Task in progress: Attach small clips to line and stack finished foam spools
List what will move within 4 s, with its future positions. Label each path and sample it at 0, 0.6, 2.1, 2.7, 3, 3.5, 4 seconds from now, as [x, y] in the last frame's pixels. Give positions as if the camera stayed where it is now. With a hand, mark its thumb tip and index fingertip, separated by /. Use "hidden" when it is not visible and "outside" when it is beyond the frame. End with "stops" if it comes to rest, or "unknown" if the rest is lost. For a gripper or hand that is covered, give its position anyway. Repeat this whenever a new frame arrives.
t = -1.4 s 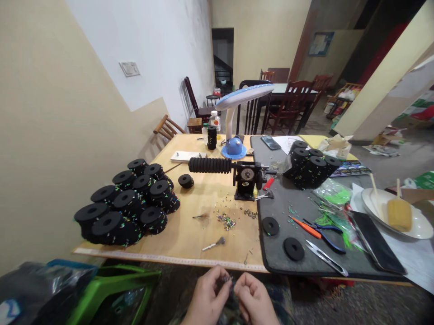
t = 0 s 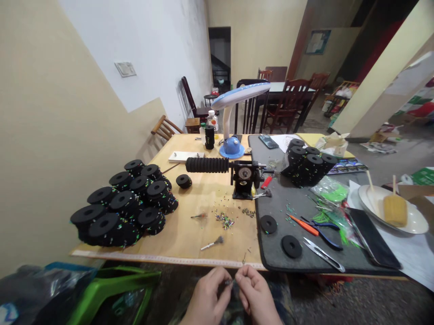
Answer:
dark bundle of line stoppers on wire: [228, 283] [229, 285] [178, 256] [190, 252] [195, 253] [192, 245] [189, 239]
thin fishing line with small beads: [243, 261] [244, 261] [239, 255] [242, 253] [240, 253] stops
left hand: [231, 283]/[231, 293] [237, 296]/[234, 292] [194, 259]/[191, 264] [207, 252]/[203, 258] [211, 255]/[210, 261] [195, 243]/[197, 234] [239, 251]/[237, 257]
right hand: [238, 271]/[238, 281] [244, 267]/[243, 278] [241, 252]/[243, 260] [247, 248]/[240, 242] [216, 266]/[212, 270] [232, 250]/[232, 259] [236, 255]/[233, 265]

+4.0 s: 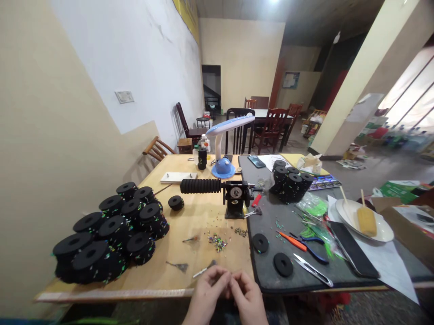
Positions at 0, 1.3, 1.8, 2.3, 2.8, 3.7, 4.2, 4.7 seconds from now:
silver thread snips: [313, 270] [253, 295] [248, 292] [277, 280] [306, 258] [315, 267] stops
thin fishing line with small beads: [231, 275] [242, 288] [241, 285] [237, 284] [232, 282] hidden hidden hidden
left hand: [232, 271]/[231, 279] [239, 286]/[235, 299] [240, 293]/[240, 303] [240, 292]/[238, 304] [218, 282]/[214, 291] [176, 282]/[178, 285] [193, 322]/[200, 320] [193, 322]/[200, 306]
right hand: [229, 277]/[227, 289] [255, 301]/[252, 308] [250, 298]/[251, 306] [280, 284]/[277, 283] [305, 260]/[307, 254] [212, 291]/[210, 301] [207, 287]/[206, 295] [207, 287]/[205, 294]

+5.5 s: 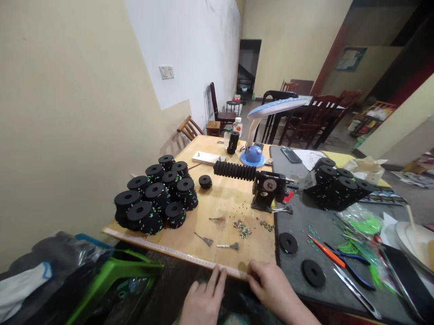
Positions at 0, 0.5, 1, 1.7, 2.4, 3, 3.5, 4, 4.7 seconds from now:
thin fishing line with small beads: hidden hidden hidden [259, 272] [266, 276] [269, 275] [272, 279] [269, 276] [275, 282]
left hand: [212, 289]/[225, 271] [214, 288]/[225, 272] [215, 285]/[223, 270] [263, 270]/[253, 279] [265, 271]/[254, 280] [269, 272]/[258, 279] [273, 277]/[261, 285] [270, 274]/[259, 282] [276, 282]/[264, 288]
right hand: [253, 277]/[249, 281] [260, 280]/[255, 285] [260, 280]/[256, 284] [267, 292]/[260, 275] [283, 285]/[281, 289] [294, 285]/[287, 284] [279, 282]/[273, 285] [280, 280]/[281, 288] [281, 286]/[275, 287]

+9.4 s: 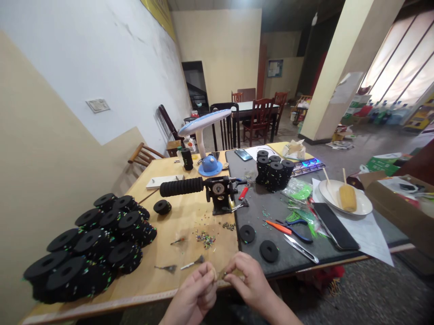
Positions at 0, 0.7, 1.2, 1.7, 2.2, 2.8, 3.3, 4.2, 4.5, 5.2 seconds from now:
black foam spool: [269, 251] [269, 251] [269, 251] [269, 251] [269, 251] [269, 251] [267, 250] [212, 263] [204, 256] [188, 239]
left hand: [214, 269]/[210, 282] [217, 272]/[212, 285] [216, 271]/[211, 282] [220, 273]/[213, 285] [215, 269]/[211, 282] [211, 276]/[207, 290] [202, 281]/[205, 293] [208, 282]/[211, 242] [205, 273]/[204, 233] [177, 243]/[192, 224]
right hand: [226, 274]/[227, 279] [223, 276]/[220, 281] [227, 278]/[223, 284] [221, 277]/[223, 283] [222, 275]/[225, 284] [227, 275]/[224, 279] [268, 251]/[276, 240] [213, 256]/[210, 253] [203, 245]/[200, 241] [198, 250]/[207, 256]

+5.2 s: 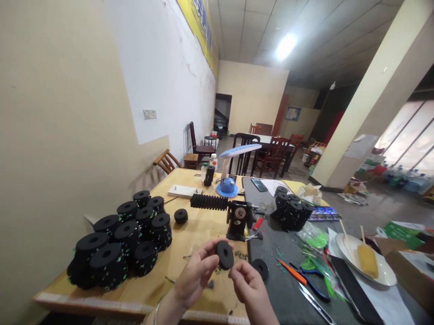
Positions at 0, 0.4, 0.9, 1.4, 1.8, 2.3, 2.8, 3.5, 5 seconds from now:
black foam spool: [225, 255] [222, 252] [218, 250] [215, 256] [223, 274] [224, 303] [234, 317] [238, 321] [236, 311]
thin fishing line with small beads: hidden hidden hidden hidden hidden [253, 273] [247, 281] [243, 290] [240, 294]
left hand: [218, 255]/[225, 241] [220, 250]/[220, 243] [223, 254]/[216, 239] [222, 262]/[218, 245] [231, 275]/[229, 260] [229, 291]/[236, 292] outside/[239, 308] [245, 318]/[240, 299] [242, 306]/[240, 291]
right hand: [231, 268]/[233, 279] [231, 278]/[231, 290] [233, 277]/[233, 289] [242, 279]/[241, 291] [256, 270]/[255, 280] [259, 265]/[259, 274] [249, 275]/[250, 287] [243, 283]/[244, 299] [242, 296]/[243, 309]

